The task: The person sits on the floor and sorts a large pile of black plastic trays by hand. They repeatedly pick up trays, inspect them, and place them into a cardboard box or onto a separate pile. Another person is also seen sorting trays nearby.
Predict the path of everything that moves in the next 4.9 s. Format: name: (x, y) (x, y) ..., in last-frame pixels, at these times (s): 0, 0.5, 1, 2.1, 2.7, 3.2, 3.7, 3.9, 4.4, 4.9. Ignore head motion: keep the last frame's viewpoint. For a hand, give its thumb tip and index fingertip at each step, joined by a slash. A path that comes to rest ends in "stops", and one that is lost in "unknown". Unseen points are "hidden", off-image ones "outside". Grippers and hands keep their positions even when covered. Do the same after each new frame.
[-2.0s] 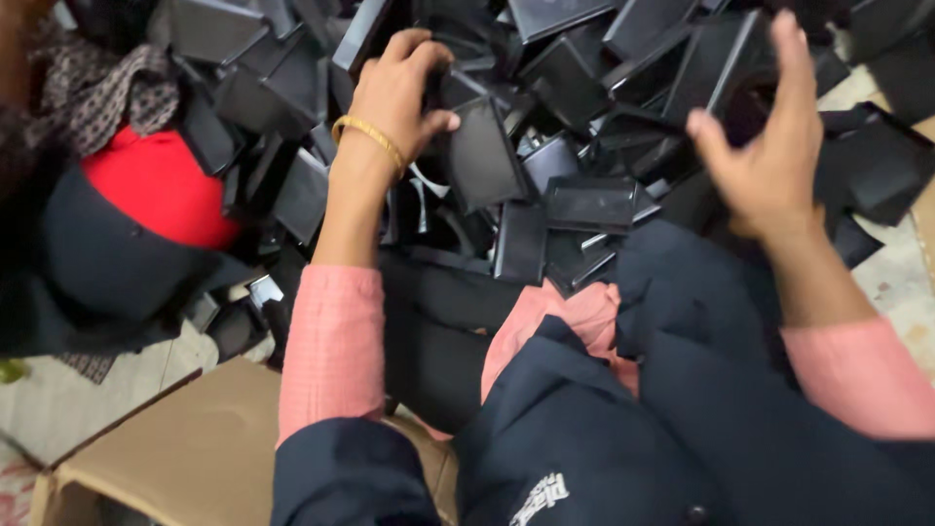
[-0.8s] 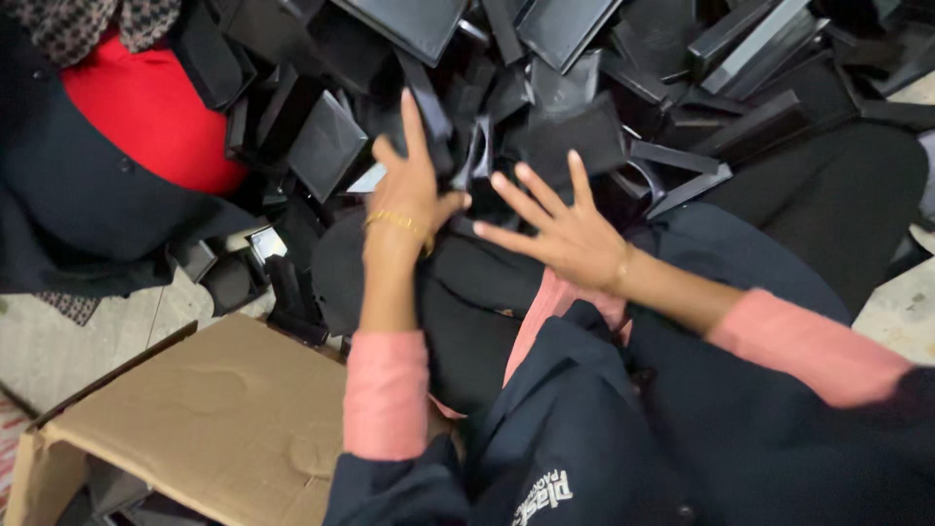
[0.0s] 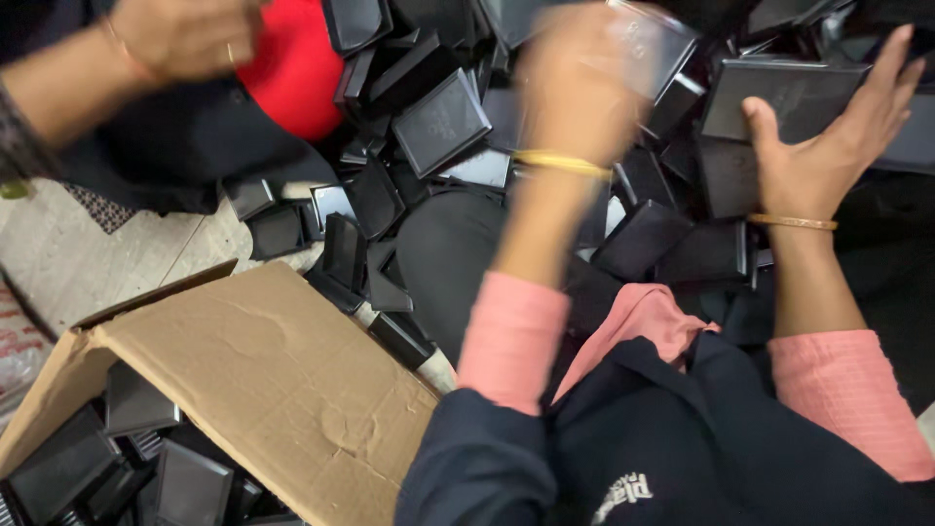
black plastic tray: (782, 102) (769, 98) (796, 84) hidden hidden hidden hidden hidden hidden hidden
left hand: (622, 47)/(620, 28) (564, 3)/outside (797, 198)/(812, 100) (650, 121)/(655, 75) outside (513, 45)/(510, 27) outside outside (493, 17)/outside (485, 7)/outside
right hand: (758, 125)/(896, 53) (747, 115)/(863, 56) (819, 101)/(844, 97) outside (638, 47)/outside (651, 266)/(606, 195) outside outside (583, 189)/(532, 117) outside

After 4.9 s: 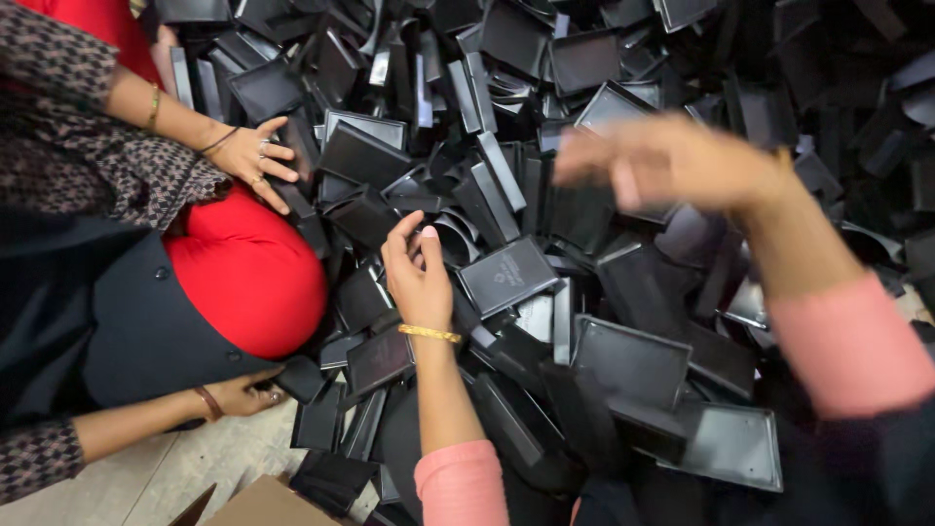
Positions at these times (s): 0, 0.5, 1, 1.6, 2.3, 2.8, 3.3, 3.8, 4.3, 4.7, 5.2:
left hand: (429, 231)/(417, 217) (442, 215)/(415, 198) (611, 331)/(591, 264) (640, 448)/(641, 388) (501, 198)/(491, 173) (537, 215)/(516, 184) (464, 246)/(446, 211) (605, 452)/(601, 380) (507, 238)/(506, 230) (494, 241)/(486, 223) (547, 385)/(546, 347)
right hand: (622, 195)/(575, 158) (478, 164)/(465, 114) (628, 322)/(603, 233) (665, 431)/(698, 366) (837, 167)/(866, 149) (596, 213)/(599, 168) (623, 344)/(614, 249) (659, 456)/(632, 342) (639, 221)/(644, 160) (750, 312)/(797, 238) (702, 391)/(694, 334)

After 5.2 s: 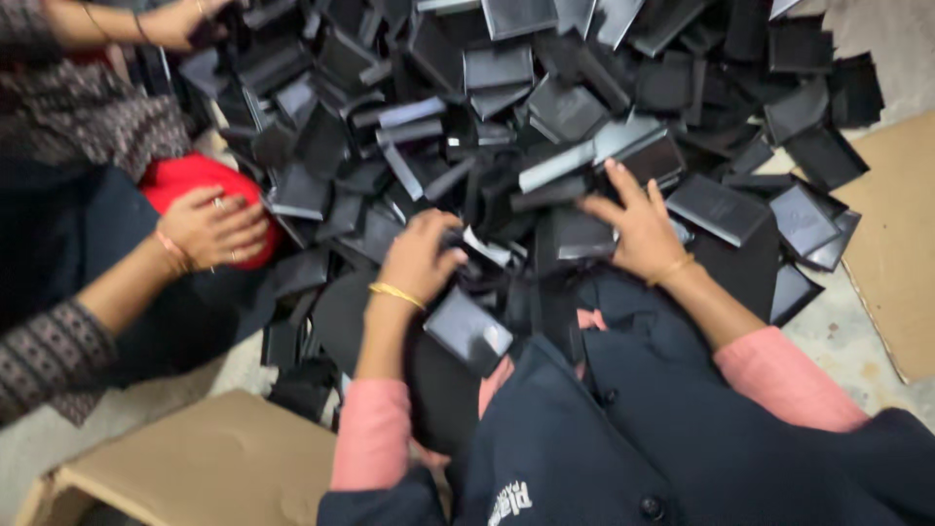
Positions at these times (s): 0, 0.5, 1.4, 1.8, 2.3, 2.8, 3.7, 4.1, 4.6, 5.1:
black plastic tray: (719, 209) (692, 193) hidden hidden hidden hidden hidden hidden hidden hidden
black plastic tray: hidden hidden hidden hidden hidden hidden (345, 135) (386, 87) hidden hidden
left hand: (461, 259)/(453, 224) (375, 219)/(354, 188) (307, 223)/(300, 216) (369, 111)/(347, 92) (587, 256)/(577, 173) (455, 85)/(432, 40) (351, 145)/(314, 118) (412, 108)/(382, 88) (425, 130)/(390, 98) (483, 170)/(475, 130)
right hand: (603, 254)/(583, 202) (703, 190)/(706, 183) (614, 198)/(633, 159) (716, 183)/(713, 176) (570, 141)/(569, 115) (459, 120)/(448, 43) (640, 108)/(641, 79) (496, 141)/(476, 100) outside (520, 128)/(499, 108)

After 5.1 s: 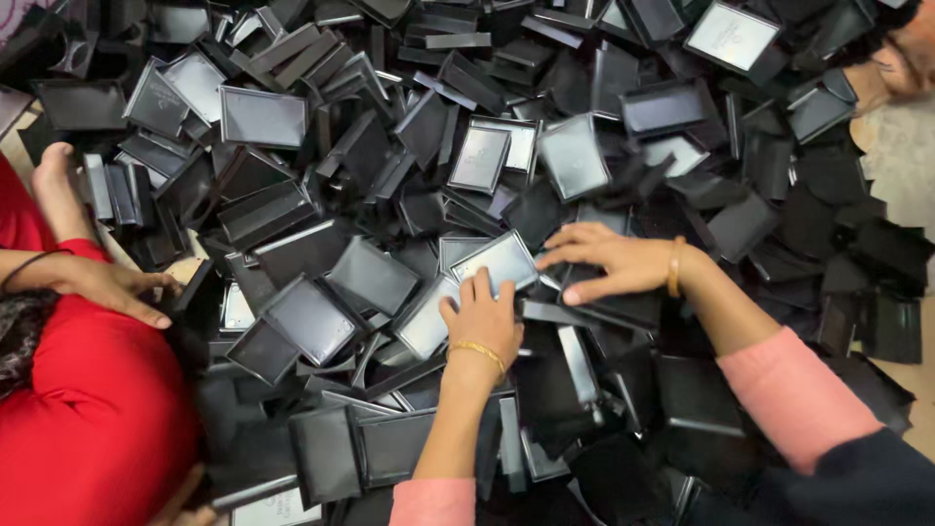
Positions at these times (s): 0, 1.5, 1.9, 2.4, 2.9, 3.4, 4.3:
black plastic tray: hidden hidden hidden (343, 378) (349, 310) (363, 307) hidden
left hand: (518, 331)/(509, 285) (475, 344)/(483, 333) (484, 366)/(489, 351) (314, 373)/(319, 356) (335, 345)/(316, 323) (356, 336)/(333, 319) outside/(691, 480)
right hand: (573, 303)/(542, 268) (565, 431)/(525, 370) (647, 411)/(638, 361) (651, 373)/(648, 329) (508, 305)/(501, 249) (552, 447)/(543, 411) (778, 384)/(790, 352)

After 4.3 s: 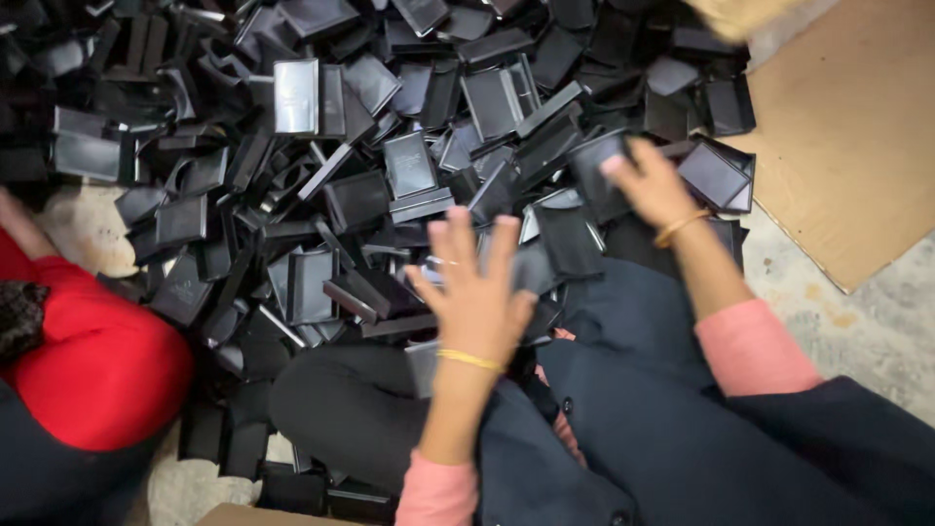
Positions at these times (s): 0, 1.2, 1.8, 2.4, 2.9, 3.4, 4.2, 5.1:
black plastic tray: hidden hidden hidden hidden (482, 249) (468, 234) hidden hidden
left hand: (525, 303)/(503, 231) (495, 293)/(489, 273) (479, 383)/(456, 305) (442, 222)/(392, 206) (276, 422)/(235, 436) (310, 374)/(293, 360) (405, 239)/(368, 206) (362, 360)/(330, 365)
right hand: (603, 163)/(618, 139) (689, 298)/(672, 274) (795, 261)/(805, 259) (767, 214)/(773, 204) unknown

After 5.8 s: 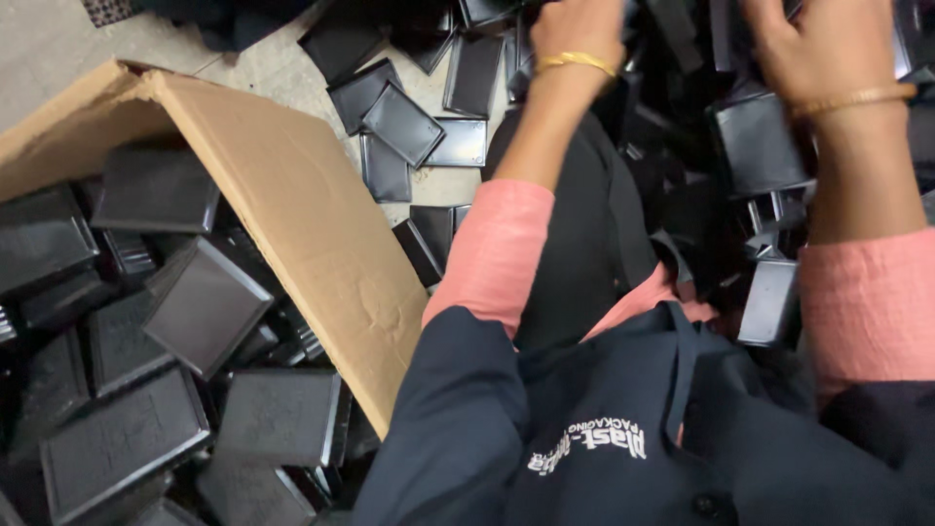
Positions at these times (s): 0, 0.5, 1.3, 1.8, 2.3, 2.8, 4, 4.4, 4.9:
black plastic tray with logo: hidden hidden outside (672, 18) (598, 21) outside outside outside outside
left hand: (608, 28)/(612, 1) outside (675, 34)/outside outside outside outside outside outside outside
right hand: (753, 11)/outside (731, 87)/(770, 24) (753, 113)/(786, 65) (915, 148)/outside outside (817, 47)/(849, 19) (732, 25)/outside (759, 53)/(781, 21) outside

